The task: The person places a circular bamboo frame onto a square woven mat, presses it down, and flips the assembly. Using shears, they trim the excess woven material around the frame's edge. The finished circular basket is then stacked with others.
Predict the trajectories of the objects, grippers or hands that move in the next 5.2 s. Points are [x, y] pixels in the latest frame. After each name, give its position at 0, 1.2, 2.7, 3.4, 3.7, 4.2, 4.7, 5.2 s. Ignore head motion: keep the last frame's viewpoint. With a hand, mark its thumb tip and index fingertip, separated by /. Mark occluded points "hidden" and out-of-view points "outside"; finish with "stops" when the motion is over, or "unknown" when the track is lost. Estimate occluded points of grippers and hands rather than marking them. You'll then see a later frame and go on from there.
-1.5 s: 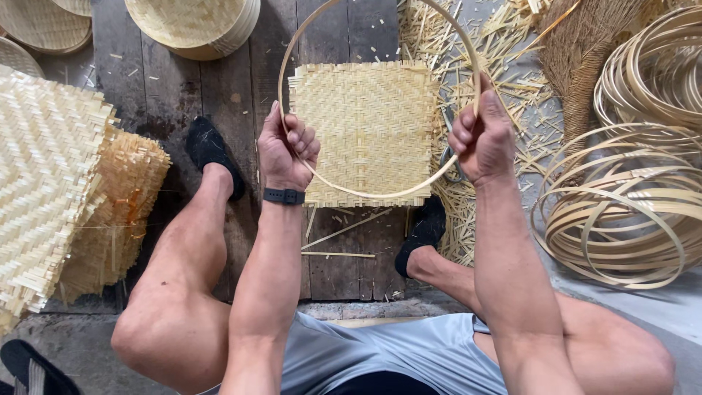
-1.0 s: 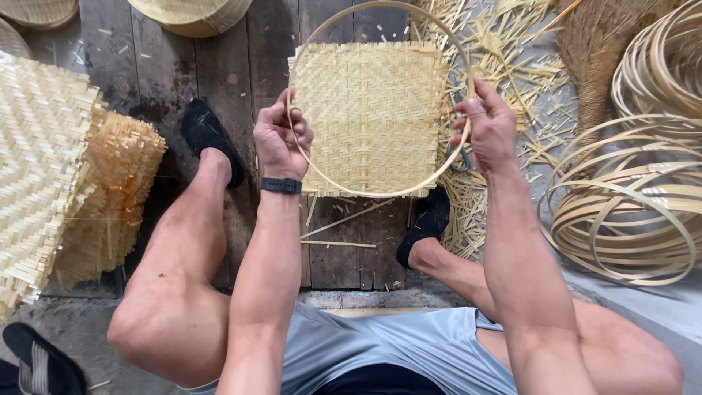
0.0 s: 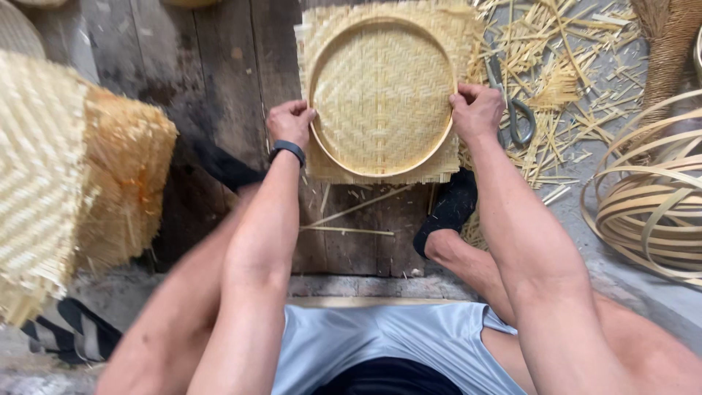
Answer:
circular bamboo hoop: [382, 97] [383, 95] [388, 115] [384, 121] [385, 119] [374, 94] [369, 127] [384, 95]
woven bamboo mat: [386, 93] [380, 87] [387, 110] [382, 117] [382, 118] [374, 93] [369, 125] [382, 92]
left hand: [312, 109]/[305, 99] [338, 46]/[325, 23] [371, 27]/[368, 45] [314, 67]/[320, 88] [316, 65]/[323, 89] [285, 100]/[283, 110] [290, 108]/[302, 118] [290, 80]/[301, 82]
right hand: [455, 92]/[459, 82] [359, 176]/[365, 116] [433, 40]/[430, 71] [324, 46]/[360, 63] [340, 25]/[355, 18] [535, 111]/[547, 108] [442, 96]/[426, 101] [468, 65]/[448, 70]

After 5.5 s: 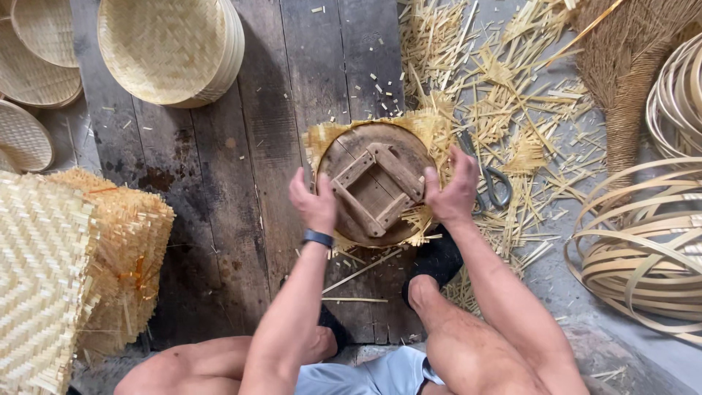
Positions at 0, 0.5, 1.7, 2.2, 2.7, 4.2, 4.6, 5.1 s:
circular bamboo hoop: [376, 184] [384, 187] [390, 193] [383, 191] [368, 175] [366, 182] stops
woven bamboo mat: [376, 182] [384, 185] [390, 193] [383, 191] [368, 175] [367, 182] stops
round wooden mold: [376, 184] [384, 185] [389, 197] [382, 191] [368, 175] [366, 181] stops
metal shears: [483, 176] [483, 176] [483, 176] [466, 175] [460, 194] [427, 159] [445, 169] [442, 165]
left hand: [323, 176]/[299, 171] [364, 204]/[332, 172] [372, 151]/[374, 132] [420, 195]/[381, 154] [399, 201]/[391, 165] [401, 205]/[371, 166] [392, 221]/[381, 175] [375, 232]/[384, 185]
right hand: [428, 171]/[446, 148] [396, 191]/[404, 153] [392, 152]/[401, 137] [462, 202]/[482, 190] [455, 210]/[473, 206] [437, 177]/[464, 169] [449, 184]/[476, 187] [446, 178]/[467, 171]

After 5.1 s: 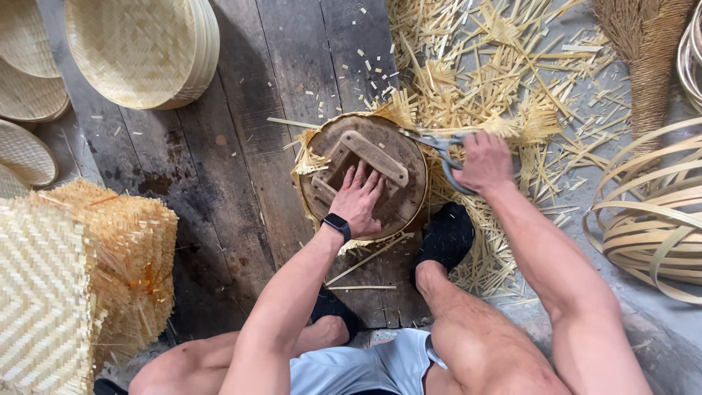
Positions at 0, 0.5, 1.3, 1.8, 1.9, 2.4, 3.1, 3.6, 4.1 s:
left hand: [376, 225]/[380, 175] [395, 182]/[351, 151] [388, 207]/[377, 159] [374, 222]/[383, 173] [375, 223]/[383, 173] [389, 185]/[345, 168] [399, 211]/[373, 169] [389, 226]/[377, 175] [375, 239]/[382, 191]
right hand: [448, 158]/[471, 148] [440, 165]/[459, 147] [463, 157]/[471, 155] [459, 158]/[465, 153] [452, 158]/[464, 152] [461, 167]/[482, 158] [451, 174]/[464, 160] [454, 162]/[462, 158] [447, 166]/[459, 138]

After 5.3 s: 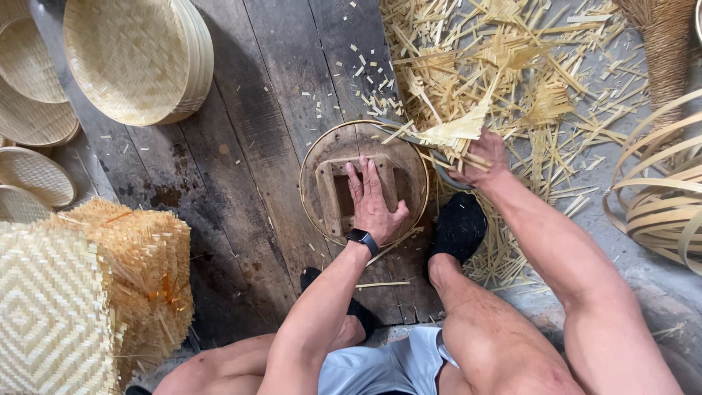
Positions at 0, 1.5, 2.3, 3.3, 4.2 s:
circular bamboo hoop: [364, 185] [365, 185] [366, 180] [379, 164] [372, 163]
woven bamboo mat: [364, 185] [365, 185] [366, 180] [379, 164] [363, 158]
round wooden mold: [364, 184] [363, 188] [362, 185] [381, 163] [401, 172]
metal shears: [441, 156] [519, 118] [524, 113] stops
left hand: [402, 204]/[366, 160] [374, 141]/[362, 120] [343, 112]/[335, 124] [348, 220]/[348, 221] [341, 234]/[326, 198]
right hand: [453, 160]/[459, 137] [496, 151]/[540, 139] [419, 183]/[427, 179] [439, 193]/[440, 189] [435, 153]/[399, 143]

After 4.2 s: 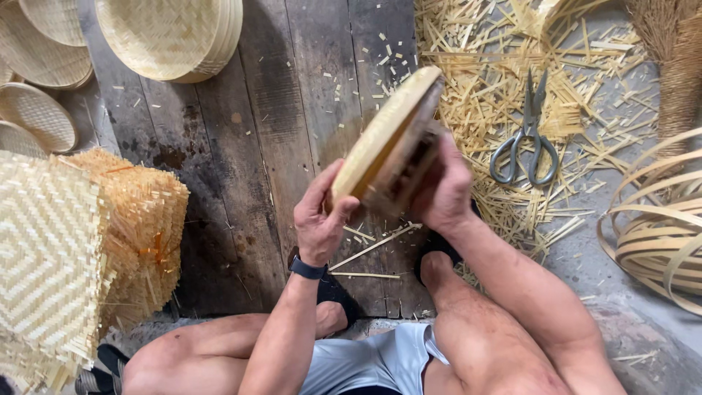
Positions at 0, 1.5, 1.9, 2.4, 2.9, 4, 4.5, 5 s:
circular bamboo hoop: [389, 140] [362, 108] outside [133, 1] outside [116, 72] stops
woven bamboo mat: [382, 134] [362, 108] outside [133, 1] outside [116, 72] stops
round wooden mold: [408, 162] [348, 139] stops
woven bamboo mat: [42, 252] [42, 252] [42, 252] [42, 252] [42, 252] [7, 261] [12, 262] [24, 261]
left hand: [349, 204]/[337, 170] [378, 198]/[387, 176] [232, 81]/[246, 71] [208, 65]/[211, 52] [204, 73]/[199, 49] [125, 266]/[100, 271] [112, 276]/[99, 275] [17, 299]/[38, 293]
right hand: [452, 140]/[414, 130] [448, 196]/[450, 202] [443, 195]/[445, 197] [444, 191]/[445, 193] [445, 191]/[447, 192] [446, 184]/[444, 184] [448, 179]/[447, 180] [450, 179]/[449, 181]

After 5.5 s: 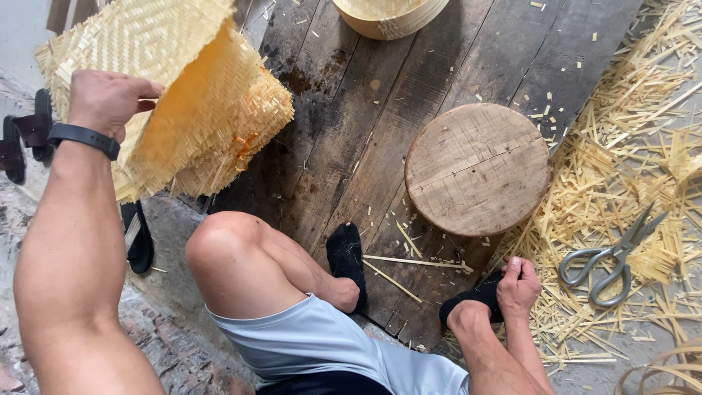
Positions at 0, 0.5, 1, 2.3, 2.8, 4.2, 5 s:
woven bamboo mat: [154, 66] [322, 129] [486, 191] [519, 207] [481, 180] [496, 195] [496, 195]
circular bamboo hoop: hidden hidden hidden hidden hidden outside [551, 206]
left hand: [151, 82]/[153, 84] outside [435, 255]/[444, 246] [468, 247]/[466, 242] [414, 176]/[404, 170] [532, 170]/[529, 115] [454, 102]/[446, 131]
right hand: [514, 257]/[508, 259] [516, 256]/[509, 258] [542, 246]/[534, 245] [459, 226]/[478, 196] [467, 227]/[491, 197] outside outside

